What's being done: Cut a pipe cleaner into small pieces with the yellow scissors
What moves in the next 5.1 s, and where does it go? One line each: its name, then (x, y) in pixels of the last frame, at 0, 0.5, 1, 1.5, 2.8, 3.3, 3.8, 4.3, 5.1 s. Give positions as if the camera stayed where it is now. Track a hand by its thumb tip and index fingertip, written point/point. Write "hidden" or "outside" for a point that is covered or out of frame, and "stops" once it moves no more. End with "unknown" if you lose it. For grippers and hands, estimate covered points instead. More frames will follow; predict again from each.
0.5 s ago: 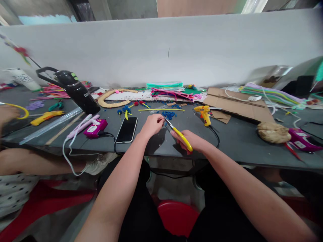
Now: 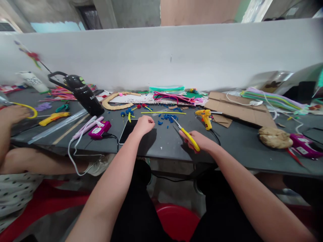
yellow and red handled scissors: (187, 135) (192, 135) (192, 136) (192, 135) (204, 136) (204, 136) (188, 136) (188, 134) (188, 128)
left hand: (153, 124)/(154, 125) (145, 107)/(143, 105) (152, 116)/(152, 114) (148, 109)/(149, 109) (194, 122)/(192, 106) (167, 107)/(177, 114) (158, 126)/(160, 123) (155, 121)/(157, 120) (162, 117)/(162, 119)
right hand: (178, 132)/(186, 143) (187, 134)/(196, 140) (190, 138)/(197, 139) (190, 137)/(197, 139) (190, 111)/(174, 104) (187, 105)/(184, 104) (179, 130)/(182, 131) (189, 141)/(194, 135) (183, 129)/(192, 130)

